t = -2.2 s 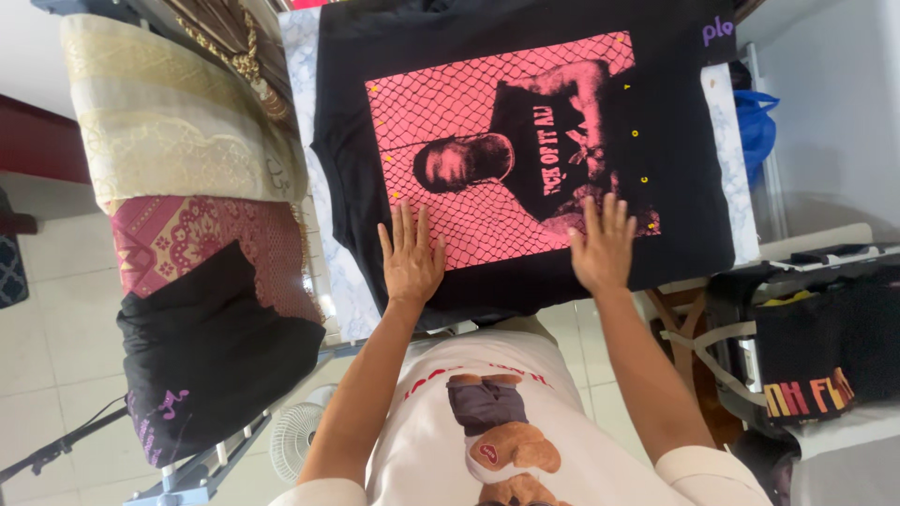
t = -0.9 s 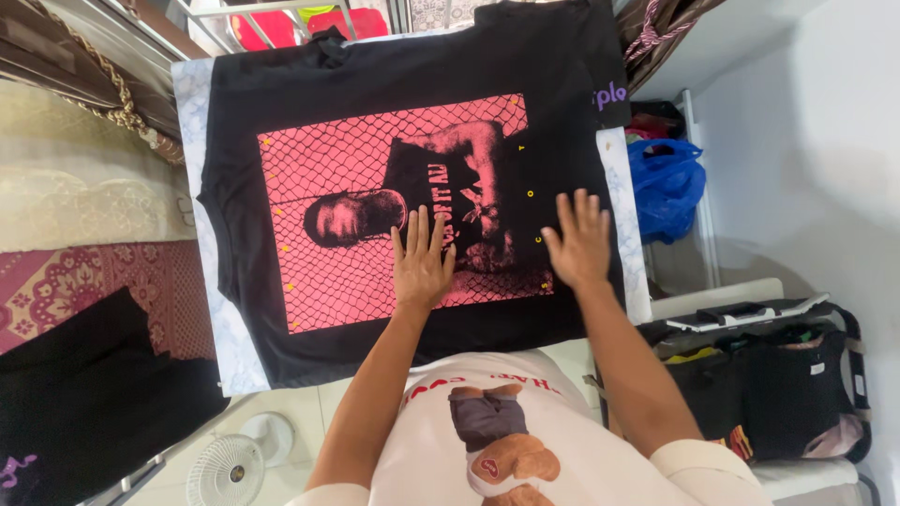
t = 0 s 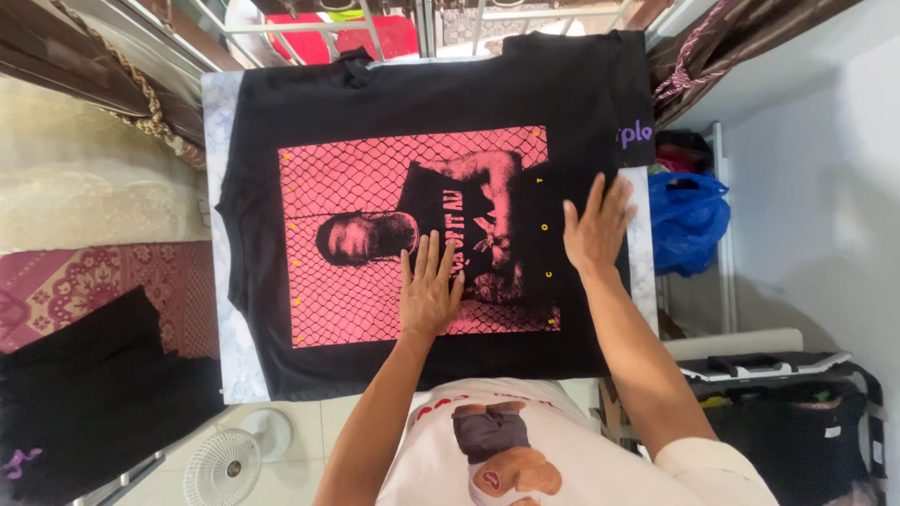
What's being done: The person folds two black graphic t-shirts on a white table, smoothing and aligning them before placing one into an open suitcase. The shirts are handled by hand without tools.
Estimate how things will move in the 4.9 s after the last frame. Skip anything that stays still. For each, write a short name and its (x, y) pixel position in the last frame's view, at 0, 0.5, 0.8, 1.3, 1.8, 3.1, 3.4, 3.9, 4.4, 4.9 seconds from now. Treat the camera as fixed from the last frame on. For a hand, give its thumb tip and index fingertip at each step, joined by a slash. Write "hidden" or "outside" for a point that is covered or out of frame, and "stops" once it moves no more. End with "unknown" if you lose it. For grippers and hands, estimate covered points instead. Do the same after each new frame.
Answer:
black t-shirt with pink portrait and yellow lettering: (422, 232) (422, 232) (422, 232) (422, 232) (422, 232) (422, 232) (431, 211) (436, 206) (438, 177) (434, 170)
left hand: (461, 275)/(449, 240) (462, 269)/(450, 234) (463, 270)/(451, 234) (464, 279)/(451, 243) (429, 389)/(412, 350) (419, 368)/(417, 354) (368, 385)/(365, 376) (312, 359)/(294, 342) (309, 199)/(293, 186) (306, 267)/(285, 270)
right hand: (562, 207)/(595, 176) (565, 123)/(598, 85) (556, 112)/(583, 69) (510, 312)/(524, 275) (535, 351)/(563, 324) (544, 360)/(519, 338) (577, 339)/(568, 329) (629, 318)/(620, 299) (629, 234)/(650, 218) (629, 229)/(639, 234)

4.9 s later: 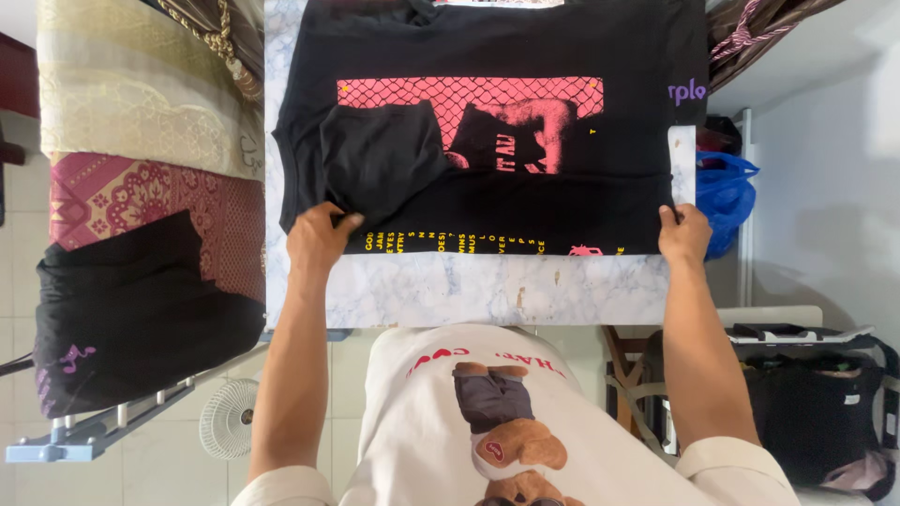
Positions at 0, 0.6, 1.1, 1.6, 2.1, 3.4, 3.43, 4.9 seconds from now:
black t-shirt with pink portrait and yellow lettering: (478, 136) (481, 143) (483, 146) (480, 140) (468, 135) (460, 143) (457, 142) (472, 147)
left hand: (357, 209)/(334, 213) (319, 210)/(300, 222) (323, 221)/(302, 249) (341, 147)/(325, 147) (329, 95)/(323, 87) (321, 193)/(315, 180) (334, 192)/(331, 179) (486, 228)/(463, 192)
right hand: (664, 206)/(674, 212) (672, 207)/(681, 215) (676, 221)/(688, 229) (493, 161)/(505, 152) (425, 134)/(439, 118) (570, 206)/(564, 191) (573, 207)/(568, 193) (572, 225)/(598, 189)

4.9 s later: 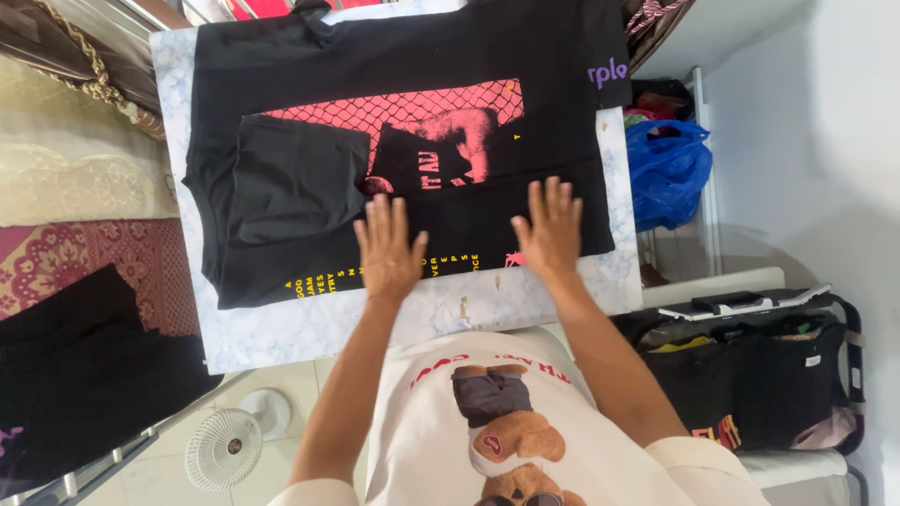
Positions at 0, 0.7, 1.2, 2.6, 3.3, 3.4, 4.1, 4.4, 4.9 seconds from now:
black t-shirt with pink portrait and yellow lettering: (399, 152) (399, 152) (395, 138) (385, 136) (401, 135) (400, 135) (399, 136) (387, 134) (394, 140)
left hand: (424, 234)/(394, 199) (267, 252)/(220, 237) (248, 194)/(229, 175) (231, 267)/(238, 260) (228, 179)/(232, 196) (221, 175)/(228, 190) (237, 199)/(202, 188) (247, 246)/(230, 218) (287, 214)/(267, 181)
right hand: (514, 220)/(534, 181) (560, 218)/(587, 184) (460, 154)/(468, 143) (385, 242)/(367, 231) (372, 178)/(379, 168) (373, 176)/(380, 165) (367, 187)/(385, 173) (361, 210)/(368, 177) (314, 224)/(312, 184)

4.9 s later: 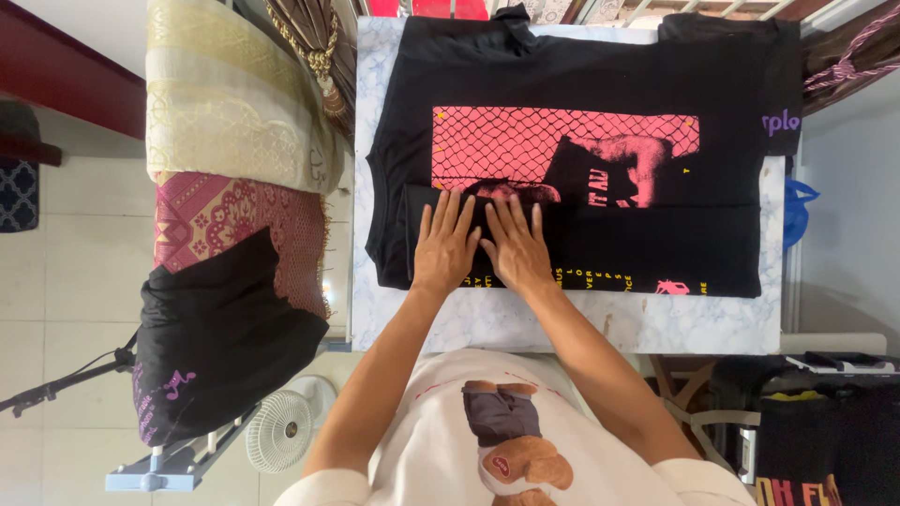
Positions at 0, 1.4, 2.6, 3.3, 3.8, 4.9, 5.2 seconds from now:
left hand: (474, 229)/(463, 196) (449, 251)/(425, 222) (569, 256)/(548, 218) (568, 254)/(548, 217) (567, 253)/(547, 216) (565, 254)/(545, 217) (565, 266)/(545, 228)
right hand: (483, 241)/(491, 204) (664, 281)/(691, 252) (711, 267)/(734, 236) (713, 266)/(736, 236) (713, 265)/(735, 234) (632, 280)/(643, 242) (632, 290)/(644, 252)

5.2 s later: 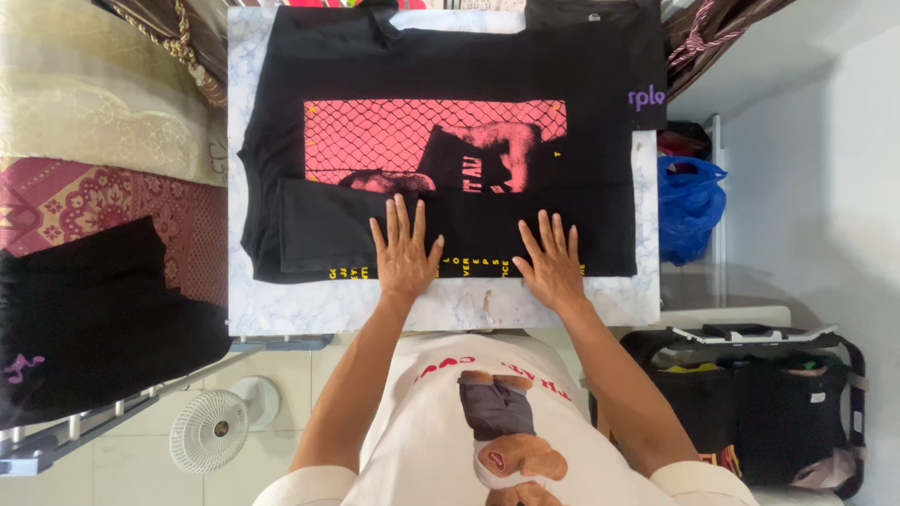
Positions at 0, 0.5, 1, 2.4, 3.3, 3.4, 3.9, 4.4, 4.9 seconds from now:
black t-shirt with pink portrait and yellow lettering: (439, 155) (441, 193) (432, 186) (441, 215) (443, 240) (442, 240) (450, 240) (441, 234) (438, 231)
left hand: (441, 238)/(418, 202) (432, 262)/(405, 223) (367, 73)/(351, 55) (329, 177)/(347, 183) (324, 269)/(329, 277) (323, 280)/(325, 277) (345, 312)/(334, 328) (272, 176)/(253, 178) (245, 149)/(243, 168)
right hand: (516, 260)/(523, 222) (525, 277)/(534, 249) (564, 134)/(568, 117) (585, 184)/(590, 176) (604, 228)/(607, 219) (606, 229)/(610, 220) (623, 239)/(617, 229) (624, 169)/(638, 161) (640, 150)/(649, 156)

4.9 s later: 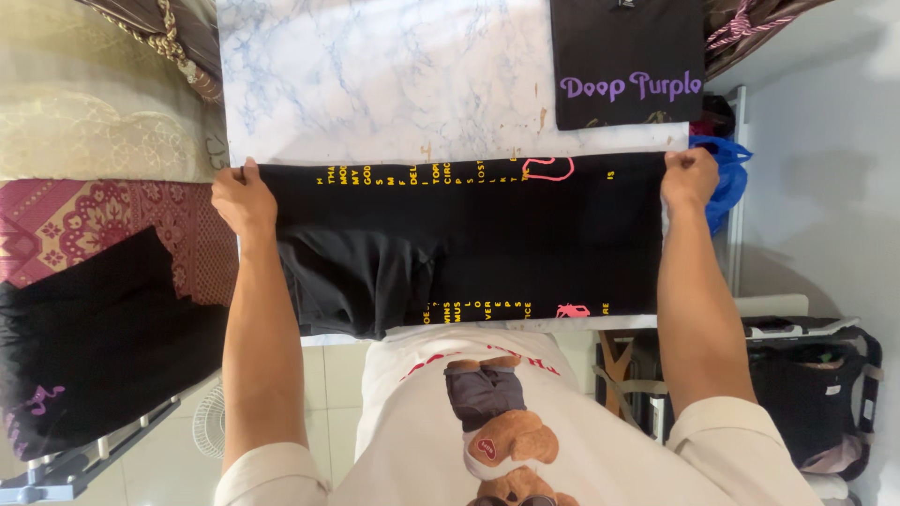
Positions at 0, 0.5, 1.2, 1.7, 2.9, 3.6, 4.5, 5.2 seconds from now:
black t-shirt with pink portrait and yellow lettering: (457, 243) (461, 244) (461, 244) (461, 244) (438, 253) (452, 239) stops
left hand: (250, 159)/(248, 178) (297, 159)/(258, 143) (350, 184)/(318, 153) (278, 199)/(243, 180) (313, 305)/(303, 292) (288, 205)/(284, 219) (281, 209)/(268, 215) (272, 220)/(258, 211)
right hand: (669, 155)/(677, 161) (654, 156)/(671, 145) (595, 188)/(627, 154) (602, 192)/(637, 158) (388, 291)/(381, 273) (403, 195)/(424, 170) (401, 221)/(404, 199) (407, 222)/(403, 200)

